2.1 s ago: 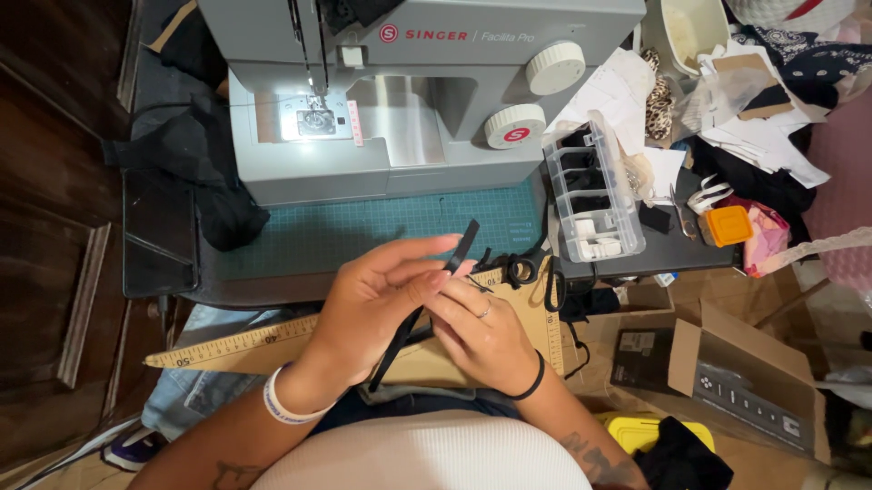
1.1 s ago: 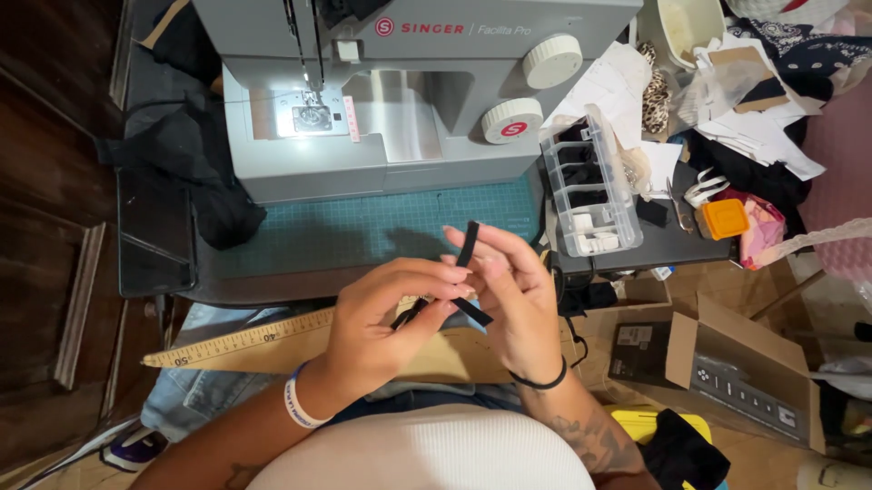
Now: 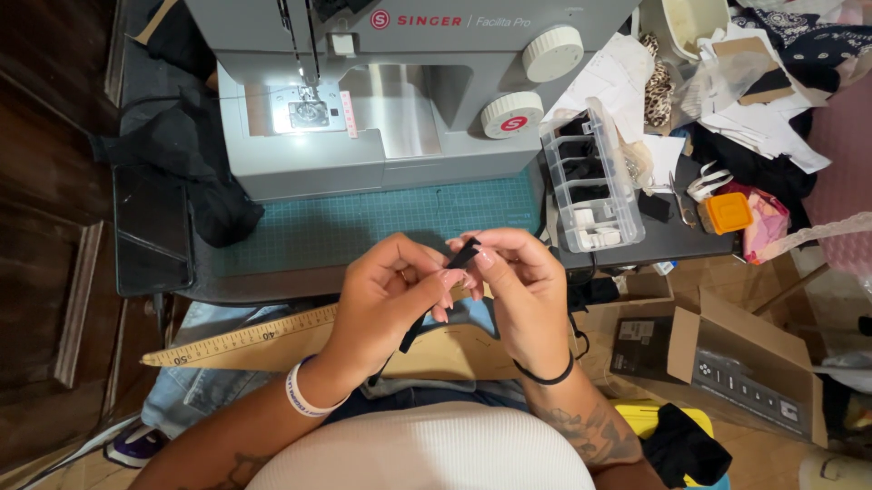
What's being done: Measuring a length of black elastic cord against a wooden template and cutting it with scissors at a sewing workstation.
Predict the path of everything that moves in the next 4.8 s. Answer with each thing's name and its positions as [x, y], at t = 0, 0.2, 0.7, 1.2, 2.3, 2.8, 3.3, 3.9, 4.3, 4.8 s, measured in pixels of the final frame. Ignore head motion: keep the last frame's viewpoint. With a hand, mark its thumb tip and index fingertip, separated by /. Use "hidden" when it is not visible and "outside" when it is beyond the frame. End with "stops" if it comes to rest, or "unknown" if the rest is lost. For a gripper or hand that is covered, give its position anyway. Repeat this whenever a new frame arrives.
black elastic strap: [459, 259] [460, 259] [462, 264] [446, 298] [444, 304] [476, 263] [456, 288] [476, 249] [457, 302] [512, 217]
left hand: [450, 280]/[441, 275] [450, 277]/[439, 274] [457, 284]/[443, 275] [469, 271]/[470, 259] [468, 271]/[472, 256] [480, 271]/[479, 263] [523, 227]/[517, 228] [566, 162]/[558, 162] [590, 189]/[581, 179] [559, 130]/[553, 133]
right hand: [480, 251]/[473, 240] [480, 255]/[479, 232] [466, 252]/[477, 238] [475, 253]/[483, 237] [477, 254]/[478, 246] [492, 251]/[485, 254] [478, 272]/[476, 246] [499, 250]/[509, 204] [498, 218]/[518, 226] [511, 227]/[512, 236]

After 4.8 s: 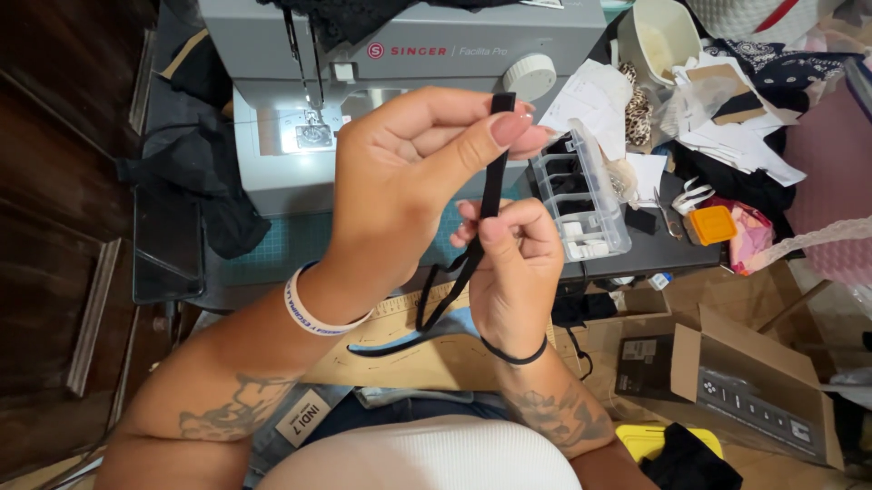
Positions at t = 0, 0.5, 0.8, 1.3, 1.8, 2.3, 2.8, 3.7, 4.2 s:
black elastic strap: [489, 207] [462, 194] [440, 205] [434, 196] [423, 194] [399, 195] [335, 234] [336, 282] [384, 286]
left hand: [515, 123]/[515, 129] [457, 65]/[460, 80] [432, 49]/[430, 78] [404, 22]/[420, 47] [386, 15]/[406, 39] [311, 16]/[313, 17] [90, 143]/[83, 137] [145, 271]/[152, 278] [206, 305]/[209, 308]
right hand: [491, 221]/[494, 231] [473, 220]/[453, 203] [457, 224]/[431, 209] [449, 226]/[415, 202] [459, 220]/[414, 210] [433, 252]/[415, 252] [489, 279]/[480, 278] [531, 296]/[524, 273] [571, 261]/[563, 269]

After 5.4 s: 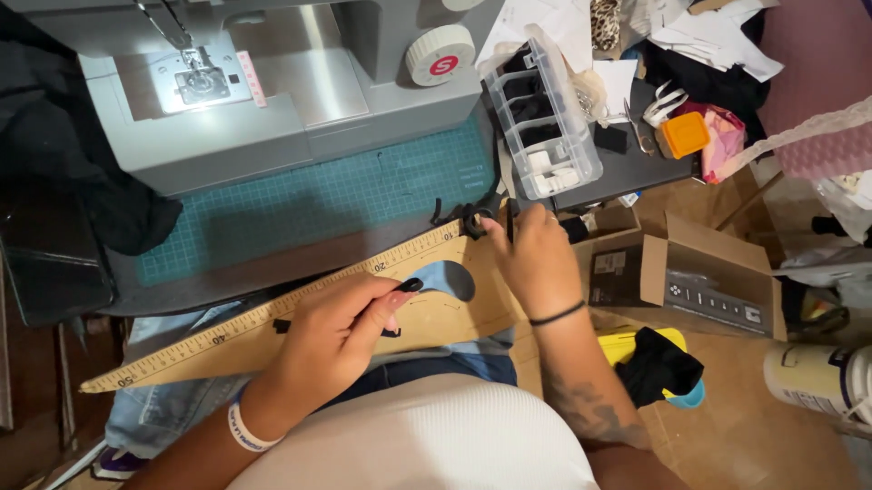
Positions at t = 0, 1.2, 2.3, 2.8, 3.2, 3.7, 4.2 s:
black elastic strap: [406, 287] [333, 332] [348, 328] [338, 332] [332, 350] [231, 376] [351, 290]
black-handled scissors: [501, 211] [520, 262] [485, 308] [463, 298] [510, 277] [460, 236] [316, 315]
left hand: [396, 298]/[404, 305] [364, 241]/[392, 266] [411, 243]/[432, 270] [400, 261]/[417, 289] [391, 269]/[408, 295] [106, 442]/[107, 442] [347, 299]/[362, 304]
right hand: [485, 224]/[524, 232] [512, 292]/[515, 291] [596, 366]/[492, 403] [567, 350]/[487, 378] [576, 363]/[518, 361] [478, 289]/[478, 256] [442, 329]/[427, 294]

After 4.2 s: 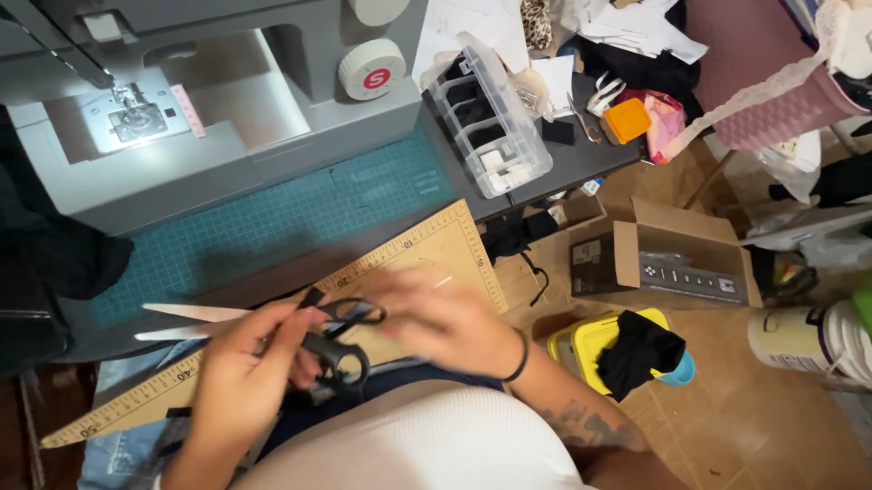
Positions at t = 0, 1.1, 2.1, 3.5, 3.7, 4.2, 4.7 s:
black elastic strap: [308, 302] [248, 402] [511, 261] [310, 255] [307, 272] [319, 290] [461, 306]
wooden curved ruler template: [347, 302] outside outside hidden hidden hidden hidden
black-handled scissors: [272, 331] [237, 413] [484, 249] hidden hidden hidden hidden
black elastic strap: hidden hidden hidden hidden hidden [251, 330] [212, 338]
left hand: [304, 312]/[322, 316] [253, 407]/[294, 417] [497, 273]/[508, 296] [303, 268]/[329, 269] [308, 276]/[320, 271] [272, 273]/[294, 274] [256, 220]/[253, 201]
right hand: [397, 328]/[380, 296] outside [543, 275]/[524, 238] [580, 88]/[573, 105] [324, 281]/[313, 259] [354, 249]/[357, 262] [518, 307]/[506, 275]

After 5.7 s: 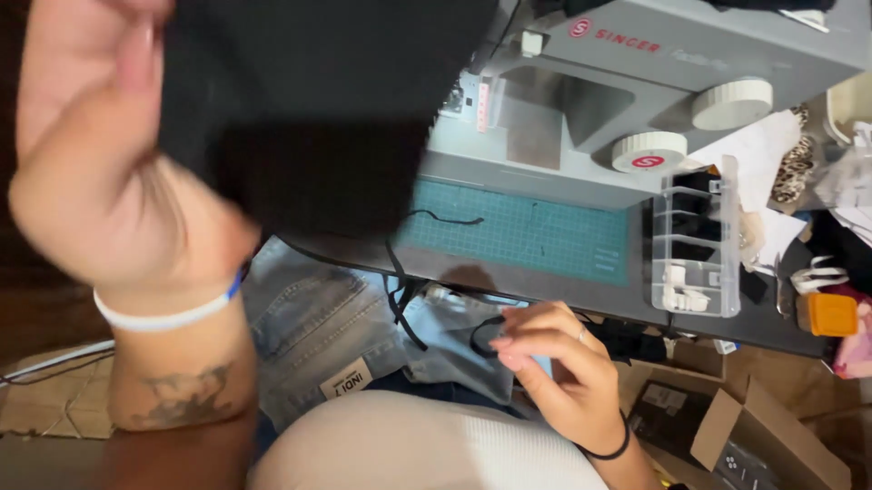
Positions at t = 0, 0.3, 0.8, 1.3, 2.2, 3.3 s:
black elastic strap: [484, 331] [487, 352] [492, 383] [630, 411] [562, 380] [550, 353]
black fabric piece: [444, 233] [498, 280] [529, 282] [580, 345] [491, 333] [450, 354]
right hand: [513, 357]/[503, 348] [530, 351]/[520, 333] [517, 372]/[520, 363] [615, 405]/[604, 405] [599, 374]/[592, 360] [549, 328]/[547, 304]

